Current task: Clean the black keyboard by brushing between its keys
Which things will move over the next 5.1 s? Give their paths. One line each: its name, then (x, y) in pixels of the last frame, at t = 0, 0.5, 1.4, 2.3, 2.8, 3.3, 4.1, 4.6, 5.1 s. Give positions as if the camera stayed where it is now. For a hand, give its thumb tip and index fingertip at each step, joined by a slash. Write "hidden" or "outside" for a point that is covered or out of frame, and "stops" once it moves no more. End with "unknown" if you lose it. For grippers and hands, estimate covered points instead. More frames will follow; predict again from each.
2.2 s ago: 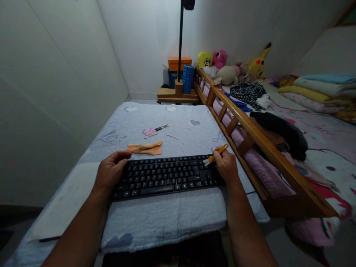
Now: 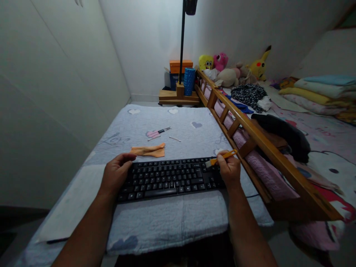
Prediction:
small orange-handled brush: (221, 158) (227, 156) (216, 155) (221, 153) (198, 151) (195, 152) (204, 152) (195, 155) (197, 154)
right hand: (219, 155)/(216, 159) (224, 153)/(221, 156) (214, 153)/(212, 156) (219, 152)/(216, 152) (195, 148)/(194, 153) (194, 150)/(192, 153) (203, 149)/(200, 152) (193, 153)/(191, 156) (196, 151)/(194, 155)

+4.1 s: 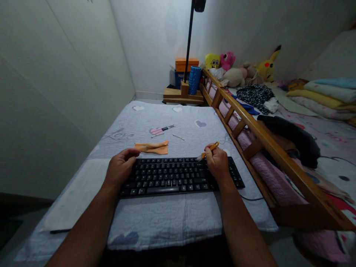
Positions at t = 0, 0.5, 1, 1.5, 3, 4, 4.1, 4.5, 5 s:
small orange-handled brush: (208, 151) (199, 153) (202, 153) (212, 152) (195, 158) (195, 159) (200, 157) (194, 158) (201, 157)
right hand: (207, 148)/(204, 151) (197, 151)/(195, 154) (201, 150)/(198, 154) (211, 149)/(207, 152) (194, 157)/(191, 160) (193, 158)/(191, 161) (199, 155)/(197, 158) (191, 158)/(190, 160) (200, 154)/(198, 159)

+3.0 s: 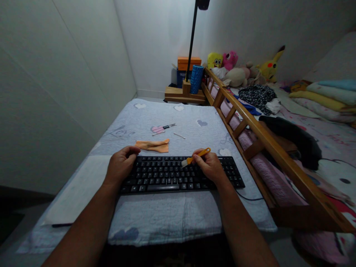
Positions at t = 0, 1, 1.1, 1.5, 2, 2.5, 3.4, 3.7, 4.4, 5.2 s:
small orange-handled brush: (196, 157) (196, 158) (201, 156) (195, 156) (201, 156) (217, 153) (204, 155) (215, 154) (190, 159) (195, 158)
right hand: (194, 155)/(192, 159) (194, 157)/(192, 160) (200, 154)/(198, 157) (191, 156)/(190, 158) (201, 153)/(199, 158) (215, 150)/(213, 155) (202, 153)/(201, 157) (213, 151)/(212, 156) (189, 158)/(188, 161) (193, 156)/(192, 161)

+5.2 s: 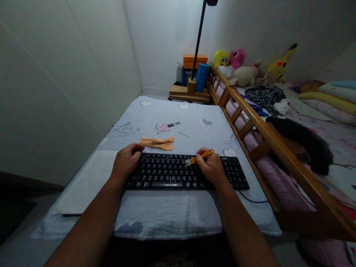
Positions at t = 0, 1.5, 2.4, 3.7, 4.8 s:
small orange-handled brush: (199, 157) (187, 161) (199, 161) (188, 163) (212, 162)
right hand: (197, 155)/(196, 159) (185, 162)/(181, 162) (198, 160)/(196, 162) (186, 165)/(183, 165) (211, 161)/(208, 164)

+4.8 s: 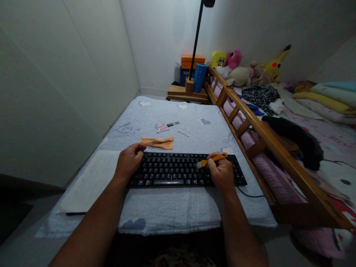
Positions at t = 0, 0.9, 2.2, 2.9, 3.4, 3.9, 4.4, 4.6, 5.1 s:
small orange-handled brush: (212, 159) (217, 168) (218, 173) (197, 172) (225, 170) (188, 176) (193, 176) (183, 179) (203, 176)
right hand: (211, 159)/(207, 161) (214, 168)/(211, 171) (215, 172)/(212, 174) (195, 169)/(194, 172) (222, 168)/(220, 171) (184, 175)/(183, 176) (189, 174)/(188, 178) (181, 179)/(179, 180) (202, 173)/(200, 178)

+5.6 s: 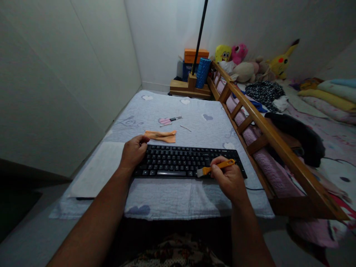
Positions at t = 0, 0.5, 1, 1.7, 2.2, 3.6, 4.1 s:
small orange-handled brush: (216, 167) (226, 167) (225, 166) (227, 165) (229, 164) (135, 147) (142, 158)
left hand: (145, 143)/(150, 141) (145, 143)/(149, 141) (145, 143)/(149, 140) (133, 139)/(139, 135) (132, 134)/(136, 130) (138, 141)/(142, 146) (148, 149)/(147, 156)
right hand: (213, 165)/(211, 169) (226, 164)/(224, 168) (223, 163)/(222, 168) (225, 162)/(223, 166) (227, 161)/(224, 165) (222, 175)/(230, 147) (229, 177)/(242, 154)

